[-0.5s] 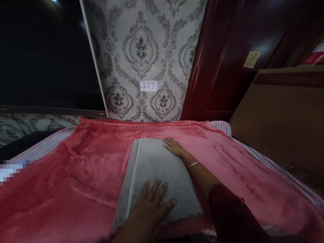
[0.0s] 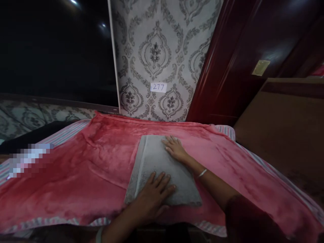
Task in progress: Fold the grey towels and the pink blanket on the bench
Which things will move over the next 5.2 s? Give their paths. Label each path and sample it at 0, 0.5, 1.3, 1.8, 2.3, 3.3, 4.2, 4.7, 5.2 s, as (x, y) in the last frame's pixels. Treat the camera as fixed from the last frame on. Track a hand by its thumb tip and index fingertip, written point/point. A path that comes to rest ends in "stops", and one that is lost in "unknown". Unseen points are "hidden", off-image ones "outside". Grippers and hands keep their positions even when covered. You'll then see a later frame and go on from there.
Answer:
left hand: (165, 207)/(177, 189) (158, 207)/(164, 189) (154, 206)/(165, 188) (190, 216)/(198, 196) (198, 215)/(198, 199) (196, 208)/(197, 198) (157, 208)/(160, 192) (156, 204)/(159, 193) (157, 207)/(160, 191)
right hand: (165, 149)/(162, 142) (149, 157)/(144, 148) (152, 144)/(151, 137) (173, 166)/(168, 157) (168, 147)/(166, 140) (175, 138)/(178, 141) (144, 163)/(138, 154) (143, 142)/(143, 137) (155, 157)/(154, 148)

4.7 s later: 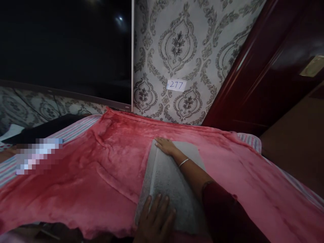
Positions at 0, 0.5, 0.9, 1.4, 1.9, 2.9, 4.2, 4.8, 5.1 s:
folded grey towel: (174, 181) (176, 177) (179, 178) (178, 177) (178, 178) (168, 174) (169, 180) stops
left hand: (170, 224)/(174, 212) (171, 230)/(177, 210) (158, 228)/(167, 209) (141, 190)/(152, 179) (147, 194)/(161, 187) (155, 135)/(155, 136) outside/(196, 224) (169, 242)/(194, 223) (174, 238)/(195, 223)
right hand: (155, 144)/(154, 138) (168, 165)/(167, 153) (210, 205)/(203, 185) (224, 215)/(214, 193) (221, 213)/(210, 193) (203, 146)/(196, 151) (169, 182)/(162, 169) (168, 150)/(167, 142) (169, 150)/(169, 143)

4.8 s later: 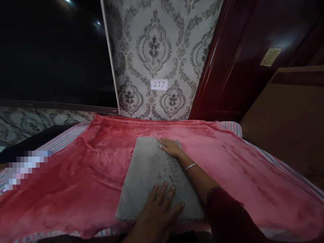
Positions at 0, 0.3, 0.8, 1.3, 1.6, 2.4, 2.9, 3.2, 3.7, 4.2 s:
left hand: (164, 229)/(184, 206) (167, 223)/(184, 206) (171, 228)/(181, 217) (159, 164)/(161, 153) (160, 167)/(161, 157) (152, 220)/(160, 196) (136, 194)/(147, 182) (153, 163)/(156, 152) (151, 161)/(156, 152) (153, 170)/(157, 158)
right hand: (159, 147)/(158, 140) (159, 147)/(159, 140) (163, 193)/(155, 179) (160, 174)/(157, 161) (159, 189)/(155, 173) (156, 173)/(151, 161) (136, 191)/(132, 175) (130, 201)/(125, 181) (130, 199)/(123, 182) outside

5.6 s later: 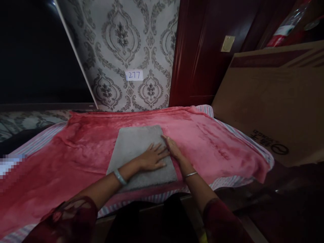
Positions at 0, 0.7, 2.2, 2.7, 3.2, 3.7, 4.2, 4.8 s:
left hand: (166, 166)/(170, 153) (153, 165)/(157, 152) (141, 136)/(146, 136) (145, 143)/(147, 136) (129, 145)/(133, 139) (130, 147)/(134, 140) (129, 146)/(133, 139) (148, 168)/(153, 155)
right hand: (167, 137)/(159, 135) (150, 132)/(146, 130) (136, 162)/(133, 149) (143, 193)/(132, 175) (129, 168)/(126, 156) (117, 237)/(102, 207) (108, 231)/(95, 209) (151, 142)/(150, 134)

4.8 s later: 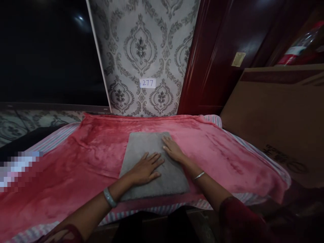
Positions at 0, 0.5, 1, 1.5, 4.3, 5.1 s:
folded grey towel: (151, 163) (152, 163) (152, 164) (151, 164) (250, 182) hidden
left hand: (160, 175)/(165, 162) (153, 174)/(159, 168) (124, 160)/(126, 159) unknown
right hand: (162, 148)/(161, 140) (161, 152)/(160, 144) (176, 151)/(171, 146) (174, 153)/(170, 150) outside unknown

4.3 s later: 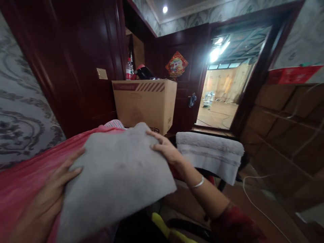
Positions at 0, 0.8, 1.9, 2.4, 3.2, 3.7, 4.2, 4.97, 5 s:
folded grey towel: (117, 177) (204, 150) (206, 150) (204, 150) hidden hidden hidden hidden hidden
pink fleece blanket: (38, 174) (38, 174) (38, 174) (38, 174) (38, 174) outside outside hidden hidden
left hand: (94, 158)/(92, 144) (182, 133)/(182, 125) (192, 145)/(189, 127) (176, 150)/(174, 132) outside unknown
right hand: (150, 149)/(146, 133) (232, 142)/(228, 130) (214, 151)/(214, 131) (215, 149)/(215, 132) (106, 201)/(100, 197) (94, 205)/(93, 197) (97, 207)/(94, 201) outside outside

